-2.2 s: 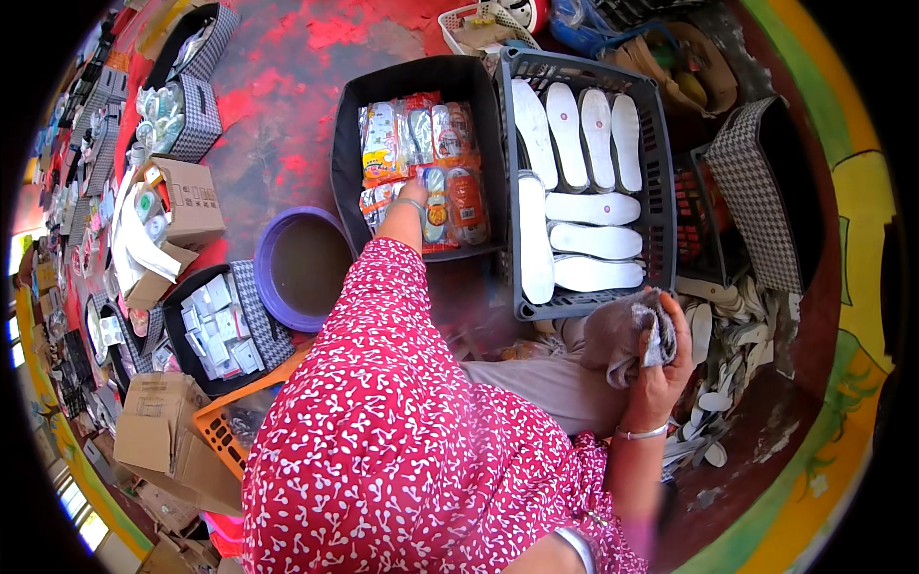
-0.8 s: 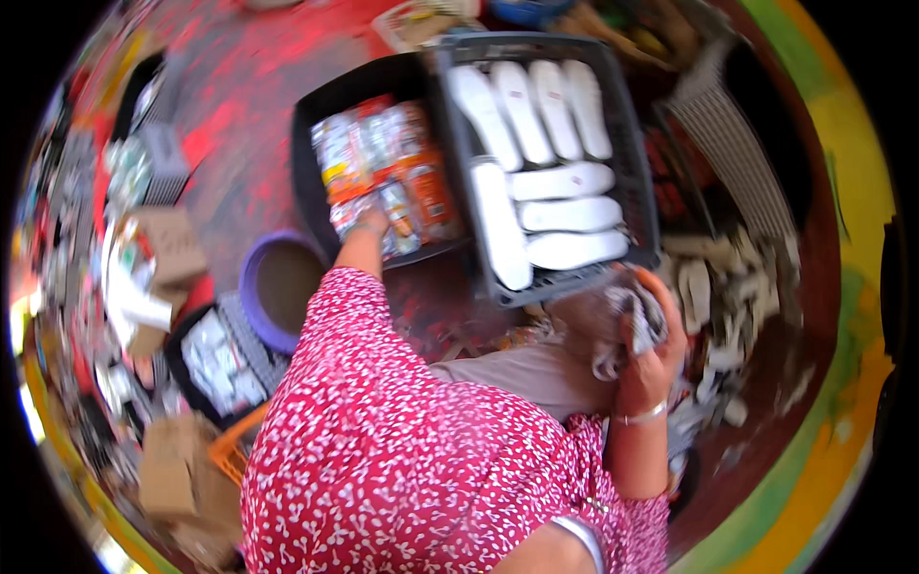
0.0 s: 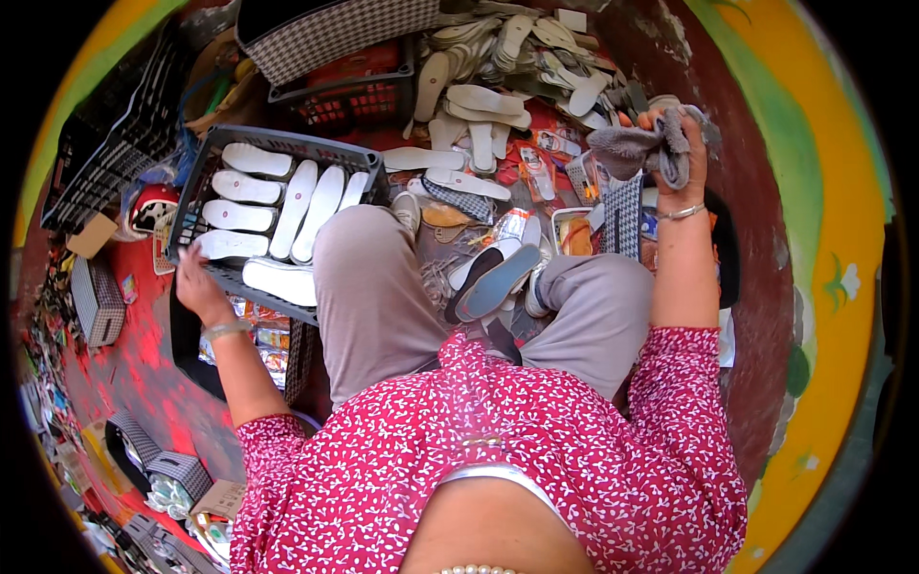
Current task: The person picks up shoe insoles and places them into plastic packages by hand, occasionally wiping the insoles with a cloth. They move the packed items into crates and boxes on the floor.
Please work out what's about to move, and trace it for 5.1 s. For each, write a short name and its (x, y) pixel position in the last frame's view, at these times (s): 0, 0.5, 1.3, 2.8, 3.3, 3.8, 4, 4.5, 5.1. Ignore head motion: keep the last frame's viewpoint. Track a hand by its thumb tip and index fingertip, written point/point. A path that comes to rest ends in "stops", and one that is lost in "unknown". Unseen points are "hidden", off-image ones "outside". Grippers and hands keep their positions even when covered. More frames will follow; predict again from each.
grey cloth: (639, 148) hidden hidden (473, 101) (559, 67) (454, 144) (525, 91) (465, 137) (567, 81)
orange-trimmed clear insole package: (537, 174) (537, 174) (558, 155) (499, 90) (532, 135) (471, 74) (527, 137) (471, 79) (543, 153)
left hand: (183, 253)/(197, 243) (463, 73)/(477, 103) (468, 76)/(476, 112) (460, 59)/(503, 59) (515, 89)/(540, 82) (441, 50)/(485, 45) (503, 88)/(532, 84) (431, 53)/(465, 42) (532, 115)/(553, 109)
right hand: (684, 113)/(659, 104) (560, 191)/(562, 190) (571, 150)/(576, 154) (481, 147)/(489, 98) (555, 83)/(568, 60) (492, 159)/(477, 132) (550, 104)/(547, 75) (494, 158)/(482, 129) (580, 101)/(580, 74)

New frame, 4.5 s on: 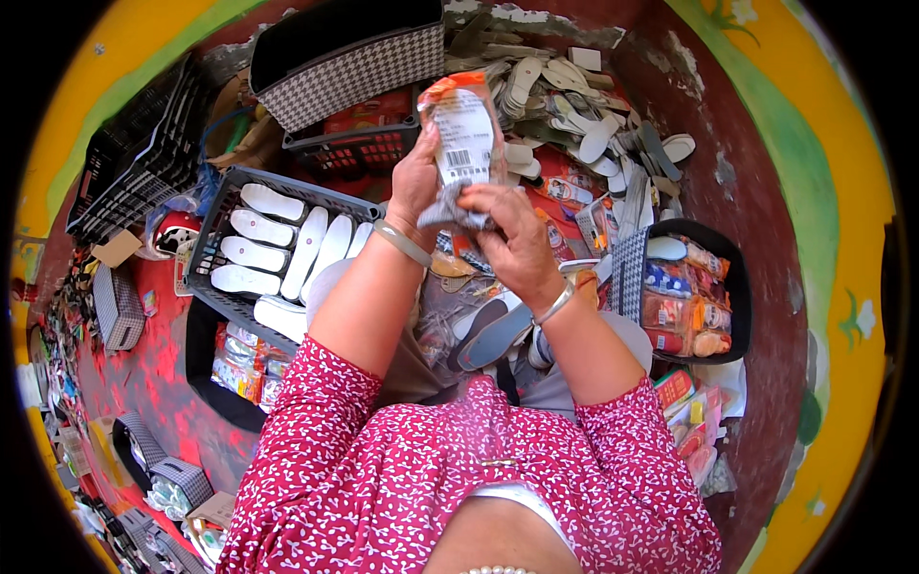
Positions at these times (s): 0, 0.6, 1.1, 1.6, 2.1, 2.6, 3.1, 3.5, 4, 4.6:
grey cloth: (457, 210) (556, 148) (561, 178) (510, 186) (494, 191) (590, 178) (535, 158) (495, 190) (541, 213) (543, 194)
orange-trimmed clear insole package: (464, 151) (522, 229) (522, 243) (516, 269) (517, 253) (514, 230) (513, 234) (509, 233) (500, 207) (530, 180)
left hand: (429, 121)/(462, 108) (523, 183)/(545, 173) (537, 229)/(550, 200) (528, 211)/(543, 194) (506, 181)/(529, 166) (504, 174)/(527, 162) (500, 180)/(520, 166) (484, 155)/(513, 157) (471, 133)/(510, 143) (500, 143)/(505, 129)
right hand: (484, 228)/(471, 203) (570, 167)/(568, 140) (579, 169)/(581, 144) (534, 179)/(539, 159) (533, 189)/(527, 169) (601, 160)/(602, 145) (556, 174)/(546, 148) (535, 199)/(514, 167) (542, 187)/(533, 188) (541, 185)/(548, 183)

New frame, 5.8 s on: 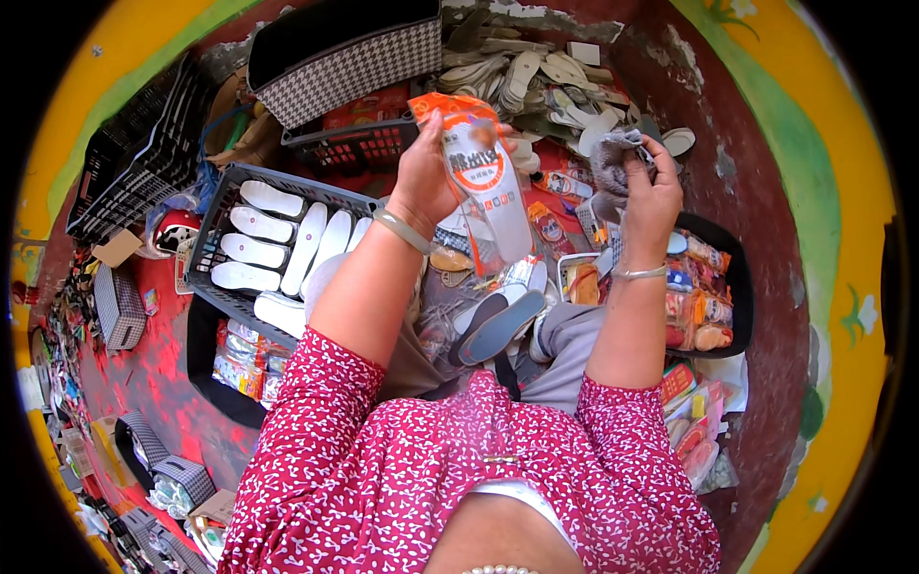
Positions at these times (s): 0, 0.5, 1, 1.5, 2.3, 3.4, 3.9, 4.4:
grey cloth: (615, 162) (500, 162) (556, 156) (510, 163) (575, 161) (554, 183) (522, 239) (517, 148)
orange-trimmed clear insole package: (481, 179) (505, 236) (516, 240) (507, 230) (513, 224) (492, 186) (468, 146) (478, 141)
left hand: (439, 112)/(495, 118) (476, 133)/(534, 150) (524, 187)/(547, 188) (506, 167)/(531, 166) (524, 182)/(541, 180) (459, 125)/(502, 123) (436, 114)/(483, 106) (474, 135)/(509, 128)
right hand: (622, 157)/(627, 140) (508, 176)/(514, 138) (559, 155)/(550, 149) (538, 165)/(539, 136) (581, 146)/(577, 135) (559, 168)/(550, 143) (514, 190)/(500, 187) (532, 153)/(535, 118)

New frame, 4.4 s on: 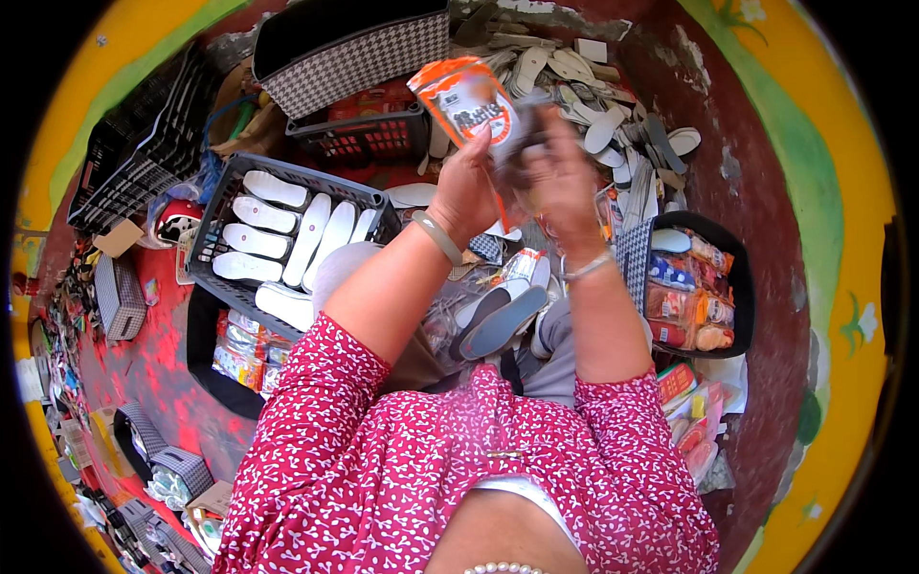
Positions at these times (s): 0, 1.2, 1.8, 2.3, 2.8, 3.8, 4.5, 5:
grey cloth: (524, 141) (522, 178) (523, 199) (540, 206) (517, 204) (523, 132) (535, 139) (528, 213)
orange-trimmed clear insole package: (484, 133) (461, 134) (446, 114) (465, 129) (442, 113) (456, 120) (422, 130) (488, 93)
left hand: (480, 127)/(515, 121) (449, 116)/(490, 104) (479, 121)/(490, 96) (489, 129)/(495, 119) (465, 113)/(472, 100) (470, 121)/(493, 113) (423, 114)/(452, 104) (442, 101)/(484, 102)
right hand: (539, 146)/(542, 112) (543, 147)/(535, 130) (523, 160)/(515, 147) (557, 140)/(544, 144) (535, 153)/(519, 149) (528, 159)/(526, 124) (534, 171)/(552, 137) (533, 162)/(522, 155)

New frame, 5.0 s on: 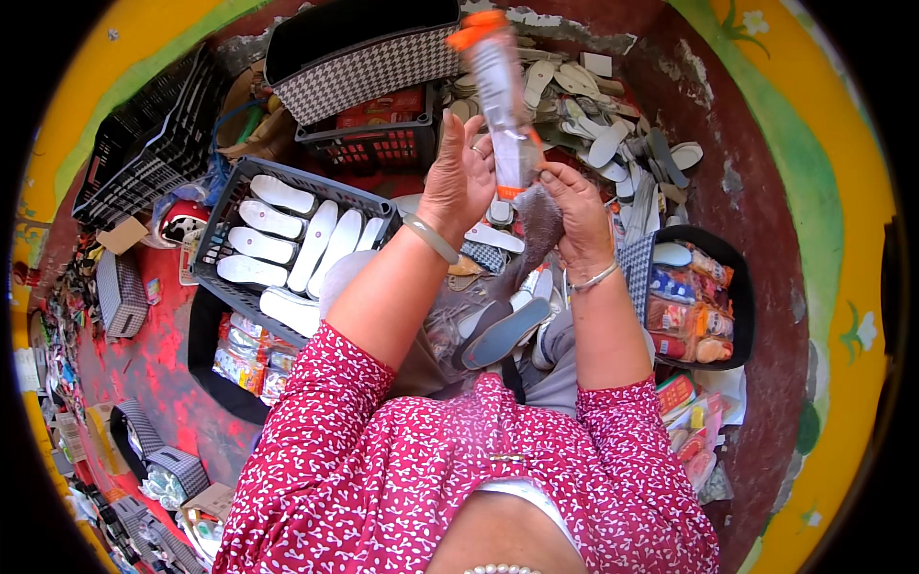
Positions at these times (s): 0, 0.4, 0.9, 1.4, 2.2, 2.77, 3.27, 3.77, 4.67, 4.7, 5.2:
grey cloth: (537, 227) (540, 242) (535, 142) (486, 219) (531, 149) (519, 160) (576, 181) (557, 214) (557, 219) (560, 214) (536, 209)
orange-trimmed clear insole package: (503, 108) (484, 138) (521, 170) (434, 117) (526, 189) (522, 221) (517, 194) (521, 206) (420, 130) (421, 128) (475, 129)
left hand: (458, 114)/(498, 117) (473, 124)/(512, 101) (503, 142)/(536, 136) (410, 104)/(454, 83) (495, 142)/(548, 153) (531, 210)/(545, 173) (516, 177)/(538, 128) (522, 158)/(540, 145) (364, 104)/(377, 84) (363, 104)/(378, 84) (454, 108)/(472, 94)
right hand: (544, 176)/(533, 170) (549, 187)/(534, 180) (561, 153)/(566, 120) (497, 213)/(500, 180) (539, 183)/(549, 144) (531, 194)/(535, 158) (600, 164)/(585, 153) (553, 182)/(540, 165) (555, 197)/(539, 195) (563, 189)/(544, 189) (538, 175)/(536, 162)

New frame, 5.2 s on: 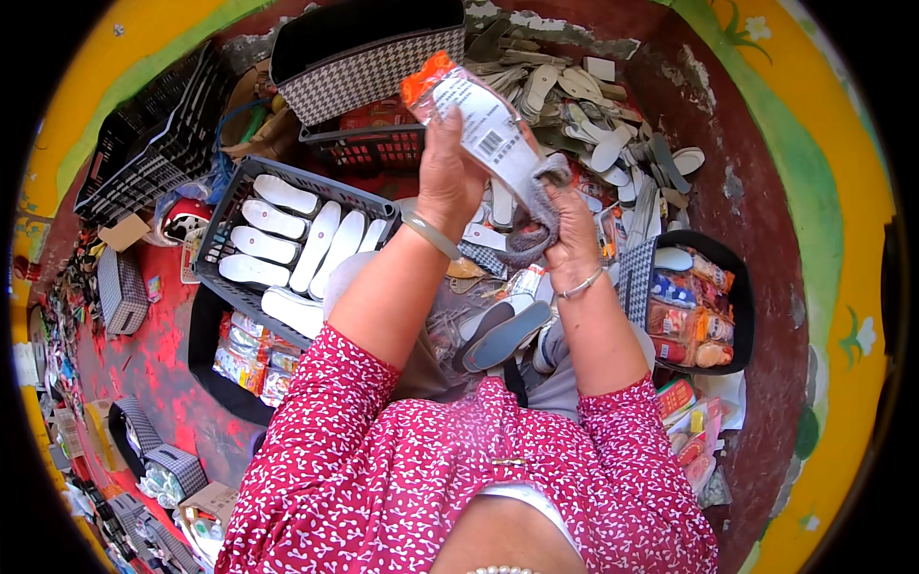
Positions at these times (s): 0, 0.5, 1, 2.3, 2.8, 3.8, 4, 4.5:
grey cloth: (540, 212) (560, 214) (540, 219) (559, 212) (575, 228) (553, 255) (548, 265) (548, 279)
orange-trimmed clear insole package: (481, 132) (492, 130) (499, 125) (503, 267) (511, 258) (242, 381) (275, 363) (308, 332)
left hand: (460, 111)/(479, 98) (502, 135)/(513, 129) (513, 142)/(523, 134) (540, 245)/(549, 235) (548, 234)/(549, 223) (223, 384)/(220, 377) (259, 369)/(256, 364) (287, 335)/(285, 335)
right hand: (542, 179)/(540, 166) (584, 166)/(566, 168) (549, 176)/(548, 165) (561, 231)/(553, 200) (567, 213)/(573, 213) (573, 202)/(565, 205) (561, 213)/(553, 219) (552, 230)/(546, 235)

